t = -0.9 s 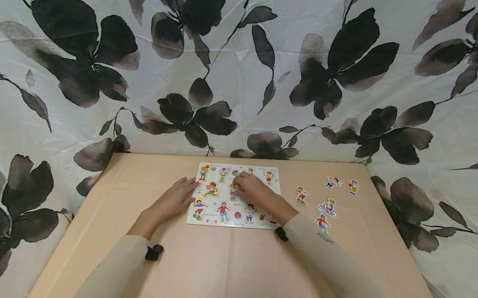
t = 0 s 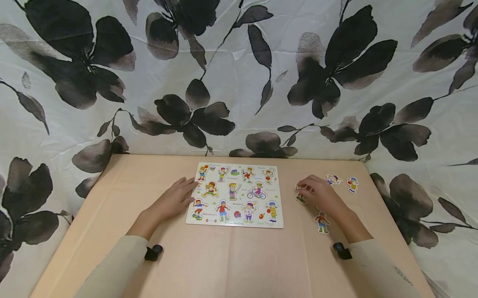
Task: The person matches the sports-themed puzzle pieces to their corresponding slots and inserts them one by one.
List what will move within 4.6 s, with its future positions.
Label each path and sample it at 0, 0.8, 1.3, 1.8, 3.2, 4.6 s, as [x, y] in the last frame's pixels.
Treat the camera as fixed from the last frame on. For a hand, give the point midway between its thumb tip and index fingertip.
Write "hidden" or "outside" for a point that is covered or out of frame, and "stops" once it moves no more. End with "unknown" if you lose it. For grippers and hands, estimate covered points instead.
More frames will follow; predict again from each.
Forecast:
cyclist puzzle piece: [327, 205] [327, 206] [326, 205] [310, 196] [257, 191] [257, 190]
right hand: [297, 190] [327, 207] [326, 205] [311, 197] [254, 192] [293, 187]

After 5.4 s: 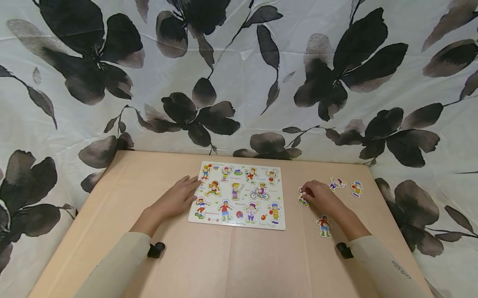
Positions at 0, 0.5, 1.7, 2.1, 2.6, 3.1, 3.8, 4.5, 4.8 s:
skateboarder puzzle piece: [304, 197] [300, 195] [227, 202] [211, 207] [202, 208] stops
right hand: [302, 195] [299, 194] [223, 200] [206, 204] [200, 206] [197, 207] [211, 200] [268, 198] [296, 203]

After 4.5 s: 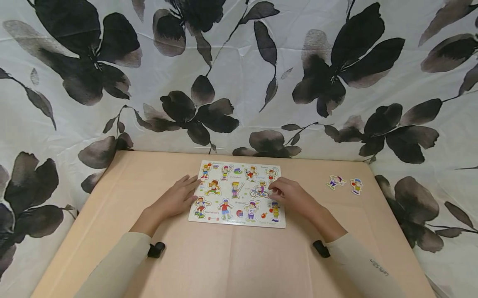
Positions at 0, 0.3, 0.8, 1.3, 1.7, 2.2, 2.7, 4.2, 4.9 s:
roller skater puzzle piece: [324, 222] [324, 222] [324, 222] [325, 223] [320, 218] [290, 207] [258, 203] [227, 208] [225, 210]
right hand: [268, 195] [296, 200] [320, 220] [322, 225] [318, 220] [287, 209] [253, 205] [221, 211] [250, 196]

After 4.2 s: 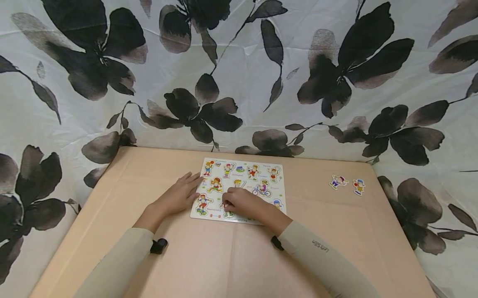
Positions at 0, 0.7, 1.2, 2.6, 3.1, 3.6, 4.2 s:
purple-capped bowler puzzle piece: [339, 181] [339, 181] [339, 181] [339, 181] [338, 184] [328, 183] [300, 187]
right hand: [223, 209] [252, 194] [299, 192] [337, 184] [339, 183] [330, 182] [301, 186]

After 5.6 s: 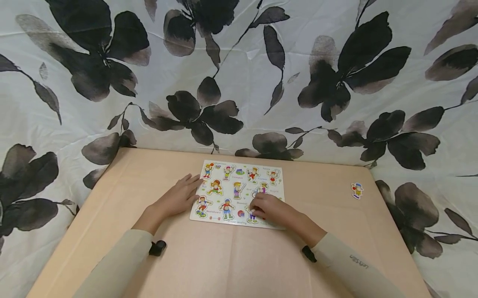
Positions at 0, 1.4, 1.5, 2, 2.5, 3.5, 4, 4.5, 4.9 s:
table tennis player puzzle piece: [358, 190] [358, 190] [358, 190] [358, 190] [357, 189] [343, 190] [317, 194] [296, 203] [279, 212]
right hand: [249, 213] [309, 194] [314, 194] [346, 186] [358, 187] [344, 190] [318, 194] [295, 203] [280, 212]

